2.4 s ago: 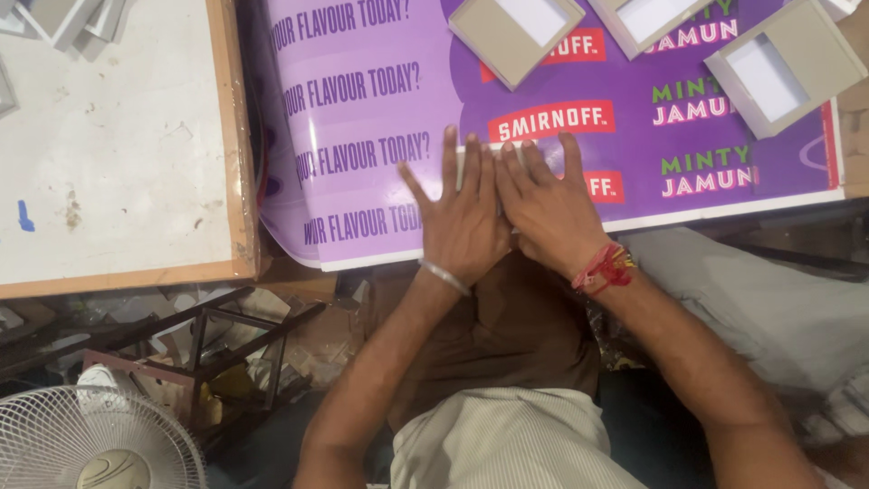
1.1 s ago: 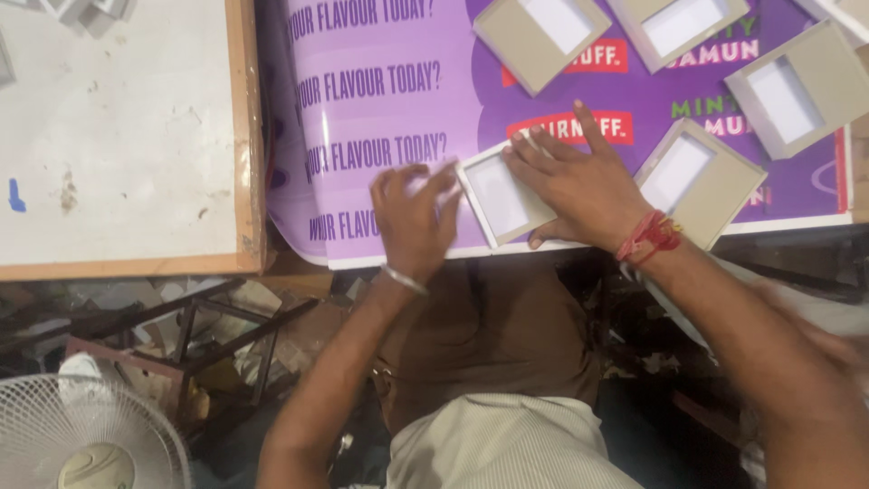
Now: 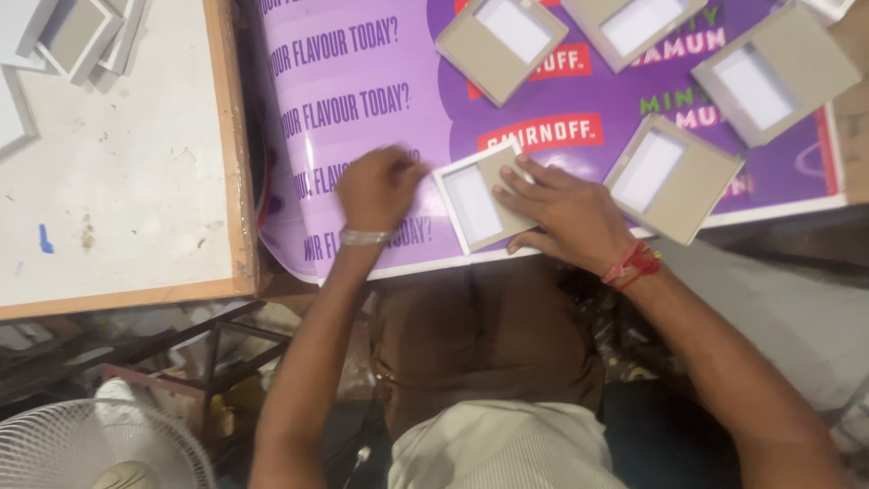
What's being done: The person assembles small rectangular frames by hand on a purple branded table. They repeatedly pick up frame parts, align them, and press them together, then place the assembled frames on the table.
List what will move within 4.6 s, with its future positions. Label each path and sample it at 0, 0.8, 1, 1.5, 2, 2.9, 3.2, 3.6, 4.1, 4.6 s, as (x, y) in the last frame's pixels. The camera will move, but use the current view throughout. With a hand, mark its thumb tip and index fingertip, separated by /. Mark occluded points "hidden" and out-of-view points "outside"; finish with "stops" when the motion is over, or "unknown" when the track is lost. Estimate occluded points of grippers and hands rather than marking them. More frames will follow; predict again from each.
small white-edged cardboard box frame: (487, 197) (485, 205) (469, 189) (470, 193) (481, 184) (462, 194) (461, 200) (457, 193) (479, 197) hidden
left hand: (428, 164)/(415, 168) (430, 244)/(418, 238) (454, 242)/(420, 212) (437, 175)/(409, 102) (428, 164)/(419, 155) (425, 173)/(403, 178) (501, 124)/(479, 124) (365, 196)/(347, 199) (464, 244)/(491, 149) (487, 203)/(461, 130)
right hand: (513, 249)/(497, 190) (472, 257)/(499, 207) (474, 266)/(483, 219) (500, 239)/(437, 131) (502, 245)/(478, 180) (493, 238)/(478, 220) (491, 241)/(474, 218) (486, 235)/(469, 212) (521, 203)/(539, 154) (521, 123)/(569, 66)

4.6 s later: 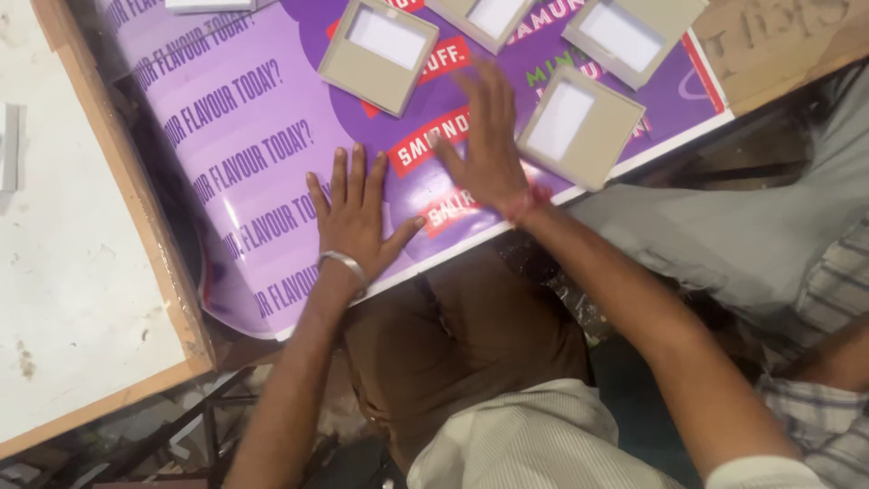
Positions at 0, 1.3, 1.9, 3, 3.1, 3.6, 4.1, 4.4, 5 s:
small white-edged cardboard box frame: (485, 9) (382, 276) (381, 257) (373, 263) (366, 264) (393, 245) (401, 263) (394, 262) (402, 254)
left hand: (422, 222)/(378, 159) (429, 253)/(372, 208) (454, 229)/(399, 192) (420, 253)/(373, 206) (438, 263)/(371, 220) (405, 259)/(340, 236) (388, 228)/(365, 180) (430, 274)/(391, 232) (434, 282)/(356, 239)
right hand: (433, 140)/(460, 78) (477, 255)/(376, 192) (460, 243)/(405, 194) (455, 265)/(382, 200) (452, 267)/(390, 202) (457, 279)/(406, 191) (481, 262)/(383, 195) (487, 265)/(403, 200) (464, 276)/(420, 193)

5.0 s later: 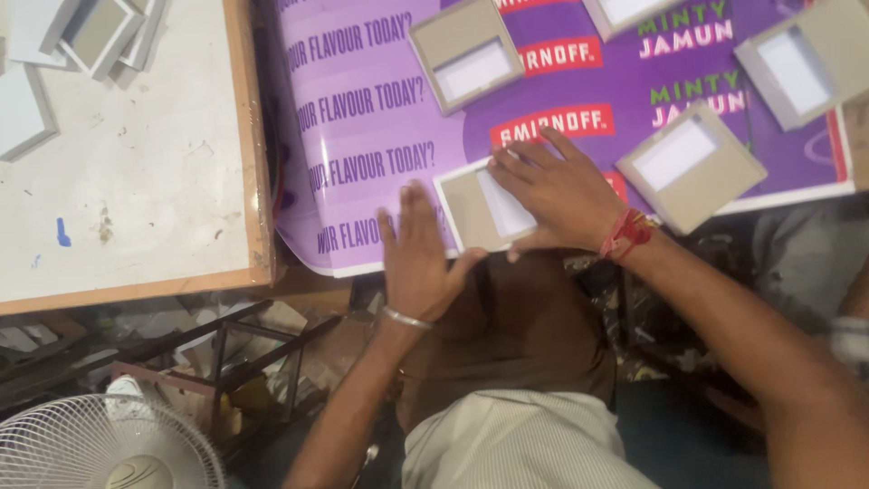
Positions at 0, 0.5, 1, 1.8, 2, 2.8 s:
small white-edged cardboard box frame: (489, 206) (461, 181) (492, 211) (481, 231) (470, 242) (461, 252)
left hand: (486, 256)/(424, 194) (435, 208)/(379, 162) (442, 208)/(459, 167) (436, 204)/(427, 165) (432, 204)/(429, 168) (427, 207)/(434, 183)
right hand: (515, 260)/(495, 167) (472, 291)/(477, 219) (511, 265)/(475, 163) (512, 193)/(508, 185) (518, 212)/(516, 200) (512, 224)/(510, 214)

